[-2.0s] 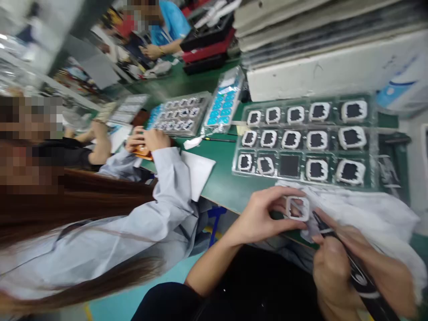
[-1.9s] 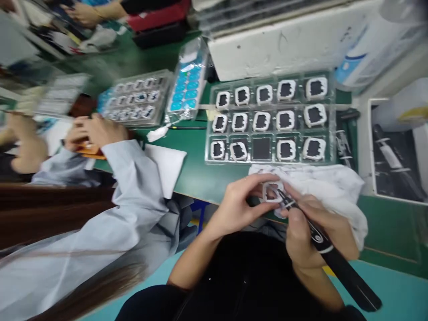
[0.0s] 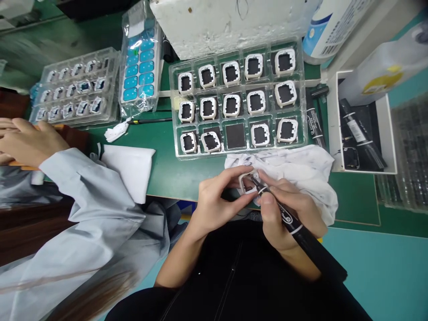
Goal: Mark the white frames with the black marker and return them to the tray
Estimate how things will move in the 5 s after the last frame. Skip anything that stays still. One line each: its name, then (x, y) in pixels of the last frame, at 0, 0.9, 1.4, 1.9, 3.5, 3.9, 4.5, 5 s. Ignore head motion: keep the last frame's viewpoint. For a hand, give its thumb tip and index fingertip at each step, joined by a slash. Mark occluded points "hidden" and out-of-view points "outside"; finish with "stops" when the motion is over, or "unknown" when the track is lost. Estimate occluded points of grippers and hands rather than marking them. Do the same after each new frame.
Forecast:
black marker: (301, 232) (308, 241) (302, 233) (297, 225) (260, 221) (275, 225) (302, 232) (326, 248)
white square frame: (249, 183) (241, 154) (237, 139) stops
white square frame: (259, 134) (259, 134) (232, 149) (242, 171) (240, 180) (243, 181) (248, 182) (256, 146)
left hand: (258, 193)/(252, 169) (253, 141)/(256, 128) (248, 148)/(225, 145) (255, 184)/(245, 150) (240, 187)/(237, 168) (242, 189)/(242, 171) (257, 194)/(250, 169) (261, 158)/(260, 134)
right hand: (259, 191)/(261, 189) (266, 199)/(276, 196) unknown

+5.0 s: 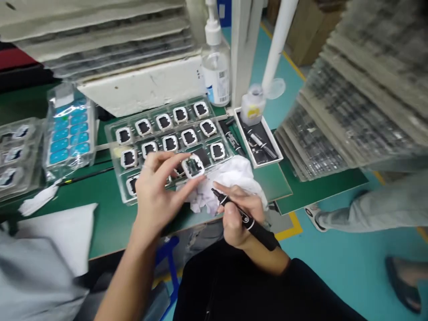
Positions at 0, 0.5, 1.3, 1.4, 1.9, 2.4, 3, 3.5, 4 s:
black marker: (246, 219) (254, 222) (243, 213) (239, 211) (245, 210) (234, 214) (235, 214) (235, 215) (241, 212)
white square frame: (193, 166) (196, 162) (200, 157) stops
white square frame: (217, 151) (217, 151) (197, 192) (200, 191) (203, 189) (204, 191) (206, 191) (205, 191) (202, 191)
left hand: (202, 174)/(195, 156) (221, 155)/(218, 146) (208, 193)/(198, 182) (210, 195)/(202, 181) (212, 197)/(201, 182) (209, 196)/(202, 181) (209, 196)/(204, 183) (209, 196)/(204, 182) (213, 199)/(201, 182)
right hand: (231, 204)/(230, 201) (234, 206)/(239, 201) (221, 200)/(223, 197) (217, 198)/(219, 196) (216, 197)/(216, 194) (207, 196)/(205, 193) (207, 196)/(204, 194) (208, 195)/(205, 195) (211, 195)/(211, 194)

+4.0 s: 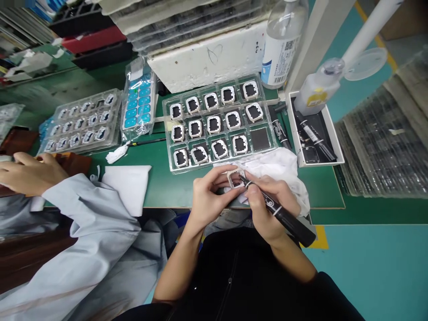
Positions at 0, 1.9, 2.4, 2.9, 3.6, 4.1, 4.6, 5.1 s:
black marker: (280, 212) hidden hidden hidden (273, 207) (267, 213) (269, 211) (278, 210)
white square frame: (236, 178) (256, 138) stops
white square frame: (177, 133) (177, 133) (175, 127) (222, 173) (232, 179) stops
left hand: (246, 189)/(237, 169) (185, 135)/(179, 125) (183, 131)/(177, 124) (242, 185)/(230, 158) (241, 186)/(235, 171) (239, 186)/(234, 171) (240, 185)/(236, 171) (247, 190)/(236, 167)

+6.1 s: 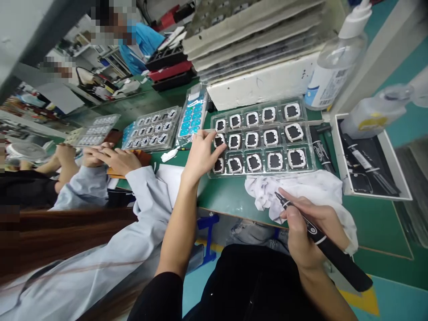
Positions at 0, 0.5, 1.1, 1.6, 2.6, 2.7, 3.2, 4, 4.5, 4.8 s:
black marker: (324, 243) (320, 241) (319, 243) (320, 241) (314, 233) (313, 233) (305, 238) (314, 242) (319, 241) (319, 242)
white square frame: (233, 141) (233, 141) (239, 144) (263, 193) (269, 197) (269, 197) (269, 197) (273, 198) (267, 197) (268, 199)
left hand: (223, 146)/(219, 133) (237, 146)/(234, 135) (246, 151)/(244, 138) (277, 206)/(267, 179) (274, 205)/(272, 188) (273, 204)/(271, 188) (273, 204)/(270, 188) (278, 205)/(274, 189) (281, 212)/(269, 185) (279, 209)/(269, 187)
right hand: (284, 207)/(286, 205) (282, 209)/(287, 209) (285, 210)/(290, 210) (287, 210)/(291, 210) (276, 202)/(280, 199) (276, 202)/(280, 198) (273, 204)/(275, 201) (279, 200)/(280, 198) (279, 206)/(281, 204) (278, 207)/(280, 205)

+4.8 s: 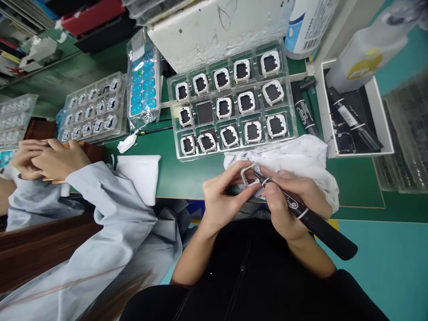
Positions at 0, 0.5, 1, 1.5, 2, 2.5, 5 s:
black marker: (306, 216) (307, 215) (306, 216) (308, 221) (299, 220) (299, 217) (299, 225)
right hand: (262, 184)/(263, 182) (262, 184)/(268, 179) (263, 184)/(268, 179) (264, 189)/(264, 187) (260, 183)/(259, 179) (259, 182)/(261, 177) (260, 193)/(260, 192)

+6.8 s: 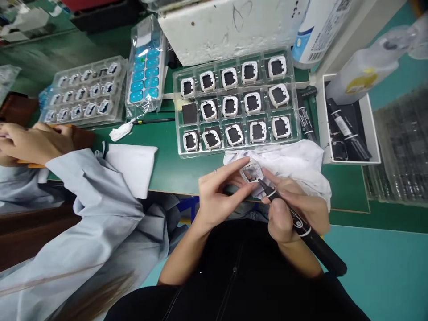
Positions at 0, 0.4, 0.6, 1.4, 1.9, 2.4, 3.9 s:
left hand: (261, 185)/(252, 160) (259, 187)/(255, 163) (262, 192)/(252, 162) (262, 203)/(254, 163) (261, 200)/(251, 155) (253, 186)/(245, 156) (221, 113)/(235, 101)

